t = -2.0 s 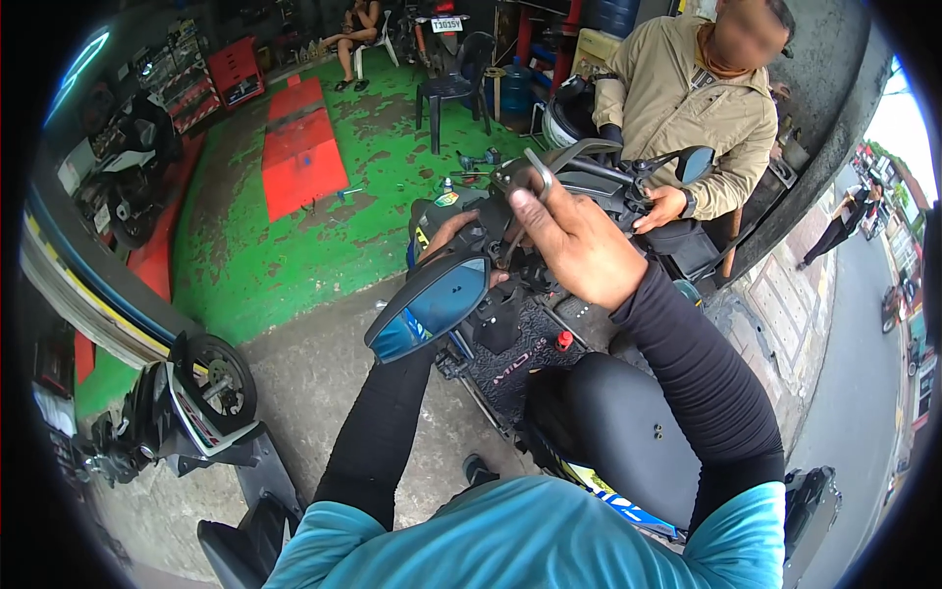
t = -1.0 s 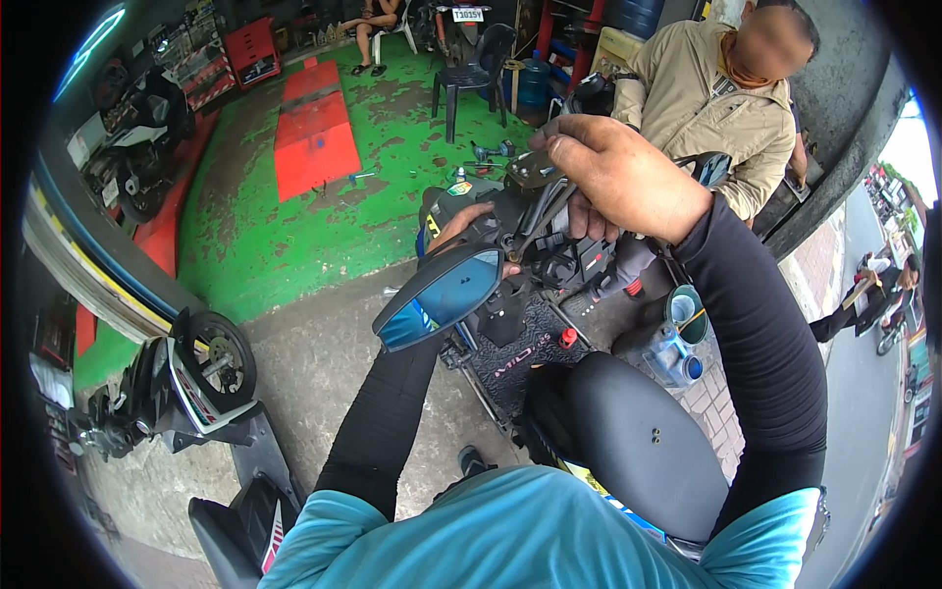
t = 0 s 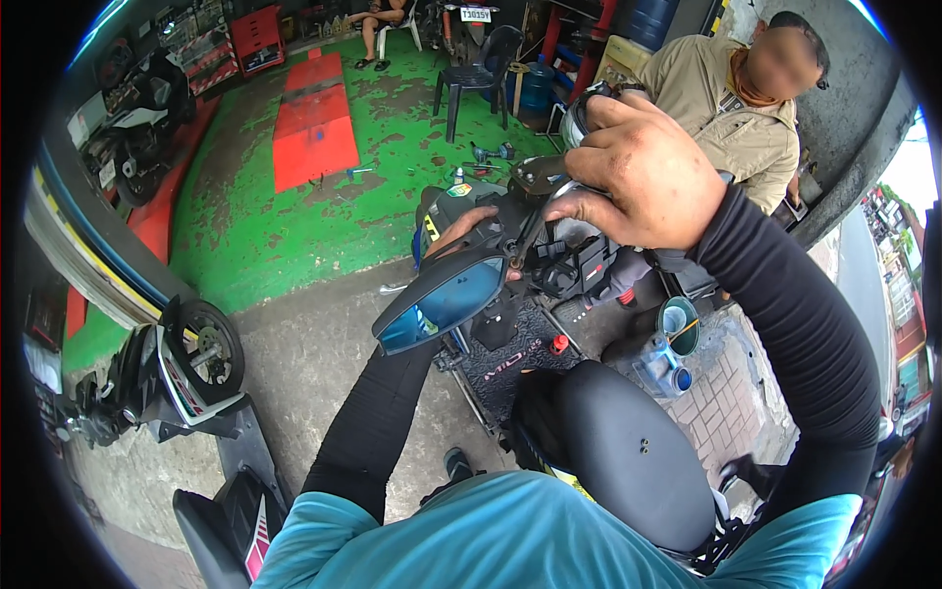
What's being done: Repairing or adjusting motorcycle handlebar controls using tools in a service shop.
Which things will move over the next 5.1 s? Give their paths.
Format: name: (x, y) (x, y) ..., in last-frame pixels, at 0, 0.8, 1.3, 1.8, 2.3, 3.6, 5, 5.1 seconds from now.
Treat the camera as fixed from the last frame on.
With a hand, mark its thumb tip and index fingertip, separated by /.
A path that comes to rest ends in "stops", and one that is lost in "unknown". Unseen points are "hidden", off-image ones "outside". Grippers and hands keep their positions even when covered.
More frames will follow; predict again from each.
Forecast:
silver L-shaped hex key: (539, 218) (582, 206) (617, 374) (552, 356) (560, 310) (535, 297) (543, 287) (542, 287)
black scooter handlebar with mirrors: (559, 256) (560, 250) (559, 247) (579, 248) stops
left hand: (520, 280)/(497, 217) (496, 240)/(493, 207) (489, 240)/(484, 206) (492, 240)/(491, 205) (488, 238)/(488, 204) (495, 243)/(485, 204) stops
right hand: (565, 224)/(588, 183) (567, 220)/(570, 208) (644, 272)/(620, 269) (556, 387)/(554, 392) (570, 344)/(566, 334) (548, 305)/(530, 333) (549, 296)/(563, 333) (549, 301)/(566, 338)

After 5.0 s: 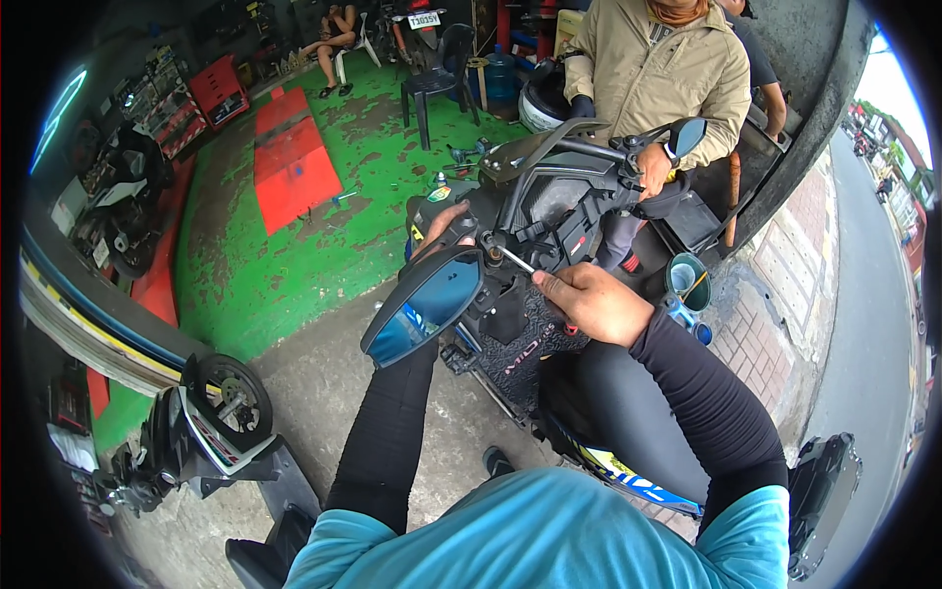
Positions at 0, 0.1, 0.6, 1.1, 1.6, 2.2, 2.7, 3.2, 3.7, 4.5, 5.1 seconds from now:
silver L-shaped hex key: (530, 271) (529, 271) (526, 266) (526, 274) (510, 279) (495, 280) (532, 279) (705, 267) (682, 214) (647, 168) (646, 174)
left hand: (471, 239)/(461, 206) (475, 239)/(462, 205) (474, 232)/(462, 201) (476, 236)/(460, 202) (469, 232)/(467, 207) (468, 230)/(464, 201) (474, 244)/(463, 208) (460, 250)/(453, 220) (454, 259)/(431, 229) (457, 259)/(434, 228) (470, 269)/(429, 232)
right hand: (537, 279)/(561, 313) (538, 284)/(565, 317) (532, 281)/(557, 317) (528, 276)/(553, 316) (515, 287)/(523, 329) (496, 289)/(489, 330) (538, 286)/(527, 335) (708, 274)/(687, 300) (688, 228)/(690, 227) (660, 181)/(659, 176) (661, 193)/(655, 174)

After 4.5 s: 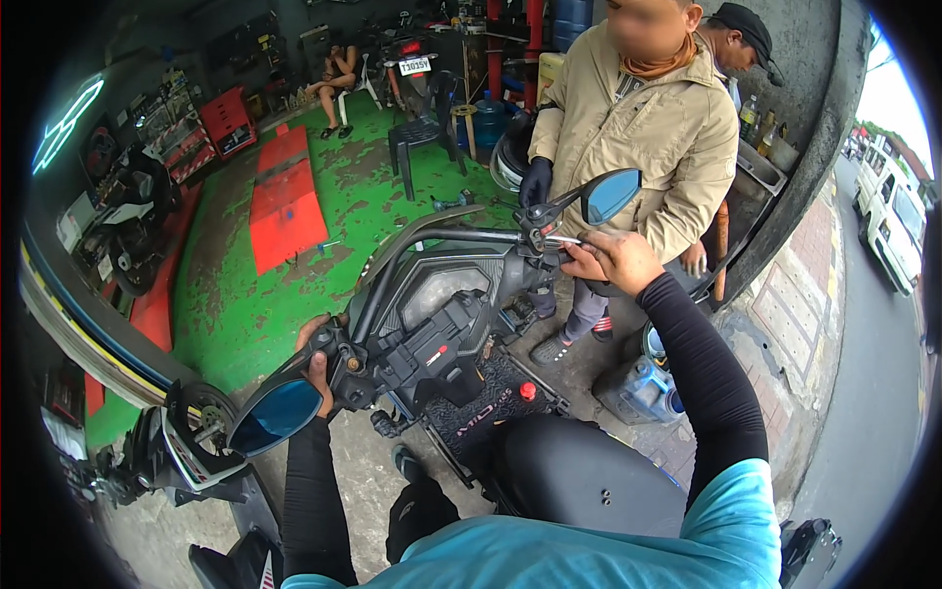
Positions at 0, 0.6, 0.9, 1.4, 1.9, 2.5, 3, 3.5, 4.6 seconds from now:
silver L-shaped hex key: (571, 241) (570, 249) (558, 247) (563, 247) (559, 252) (533, 261) (531, 278) (573, 248) (552, 227)
black scooter handlebar with mirrors: (440, 324) (441, 324) (437, 323) (463, 303) (462, 305) (465, 305) (465, 314) stops
left hand: (320, 355)/(326, 316) (333, 365)/(320, 320) (231, 367)/(228, 350) (551, 223)/(538, 187) (548, 216)/(520, 204) stops
right hand: (584, 257)/(587, 249) (586, 271)/(582, 247) (584, 265)/(572, 244) (577, 265)/(574, 254) (568, 263)/(565, 283) (530, 277)/(511, 281) (535, 274)/(520, 286) (588, 267)/(579, 247) (570, 262)/(564, 217)

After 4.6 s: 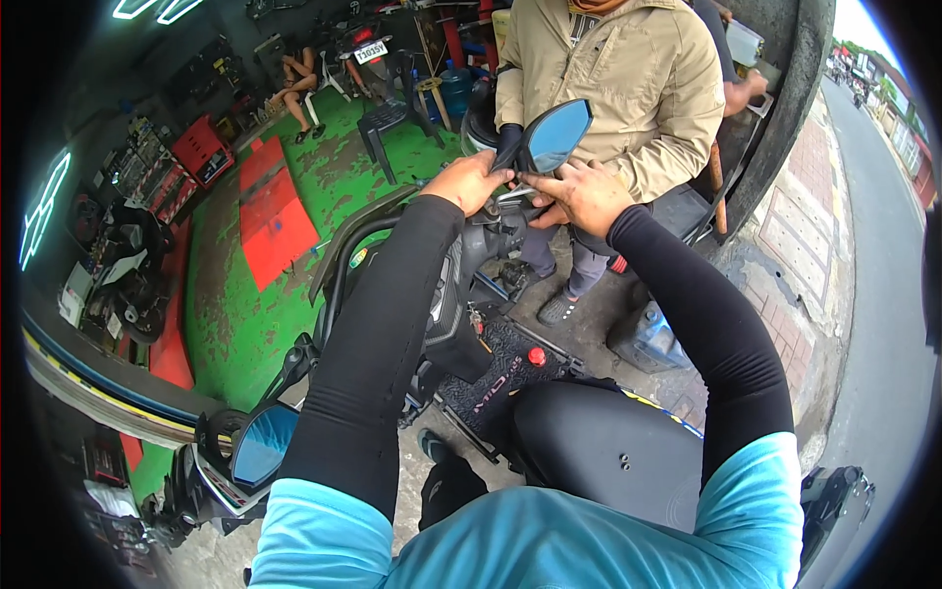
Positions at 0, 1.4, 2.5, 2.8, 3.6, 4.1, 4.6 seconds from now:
silver L-shaped hex key: (521, 191) (525, 224) (491, 235) (517, 211) (519, 209) (517, 216) (510, 226)
right hand: (548, 225)/(532, 178) (543, 253)/(542, 244) (496, 247)/(482, 261) (525, 231)/(514, 250) (548, 229)/(552, 222) (536, 223)/(546, 243) (533, 231)/(544, 259)

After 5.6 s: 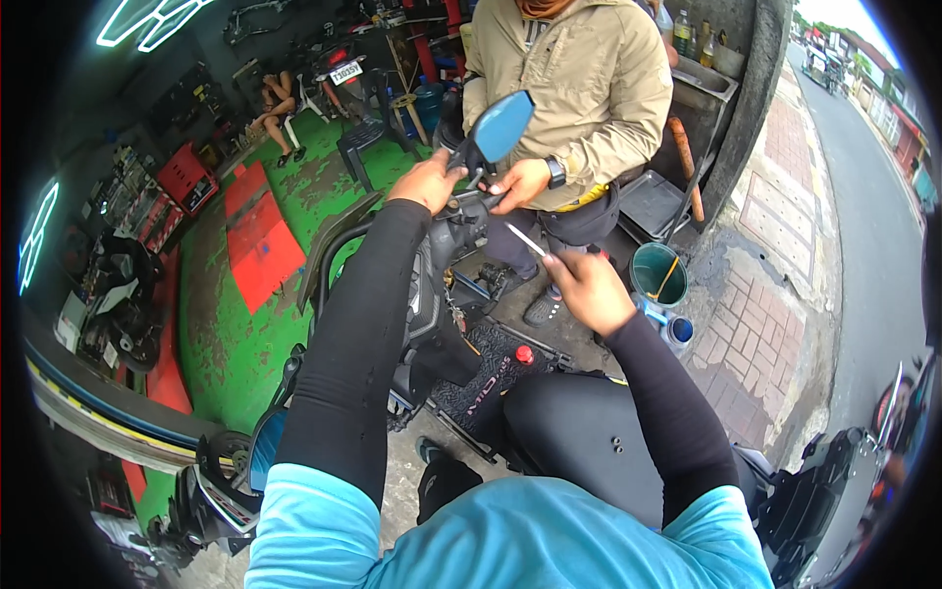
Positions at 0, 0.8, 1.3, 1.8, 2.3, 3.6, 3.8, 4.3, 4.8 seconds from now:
silver L-shaped hex key: (531, 244) (660, 450) (650, 445) stops
black scooter handlebar with mirrors: (419, 294) (384, 292) stops
left hand: (464, 169)/(445, 159) (600, 323)/(599, 291) (620, 444)/(621, 439) (533, 440)/(538, 440) (371, 402)/(362, 391) (351, 367)/(334, 359) (357, 368)/(338, 358) (362, 377)/(343, 369) (397, 420)/(416, 395)
right hand: (552, 261)/(561, 277) (656, 467)/(666, 458) (624, 464)/(636, 457) (601, 434)/(601, 427) (350, 384)/(336, 371) (337, 355)/(342, 346) (337, 357)/(343, 343) (344, 364)/(352, 348) (441, 446)/(430, 430)

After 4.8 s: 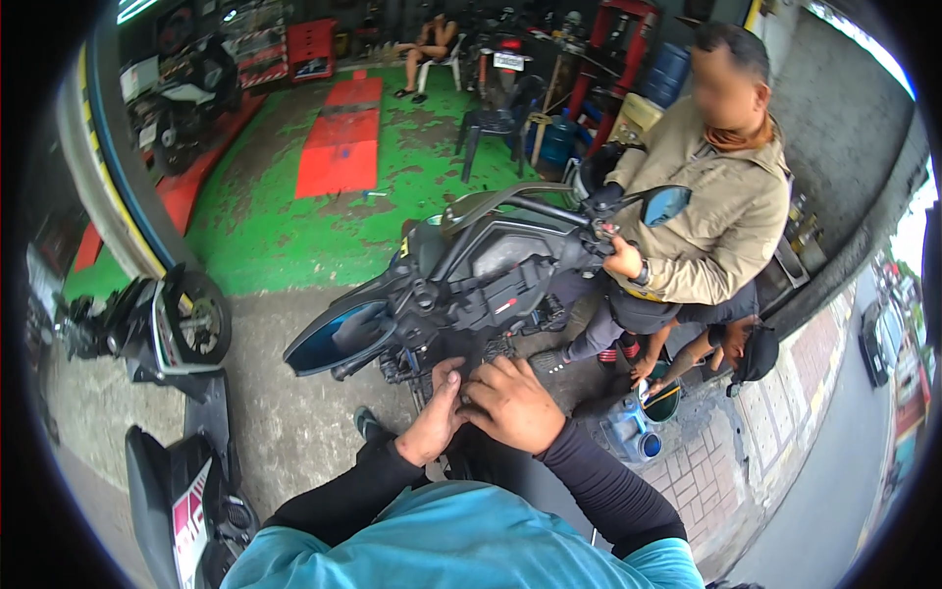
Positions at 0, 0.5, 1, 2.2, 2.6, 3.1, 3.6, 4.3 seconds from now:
black scooter handlebar with mirrors: (500, 280) (500, 280) (500, 282) (499, 277) (489, 277) (474, 282) stops
left hand: (449, 373)/(465, 362) (433, 410)/(434, 386) (376, 381)/(354, 347) (365, 353)/(342, 320) (365, 348)/(351, 315) (355, 342)/(347, 314) (343, 344)/(336, 315) (347, 347)/(338, 320)
right hand: (473, 416)/(476, 397) (565, 330)/(570, 320) (600, 232)/(601, 235) (612, 236)/(606, 248) (622, 274)/(625, 246) (596, 269)/(593, 231) (595, 272)/(596, 250) (597, 273)/(600, 249)

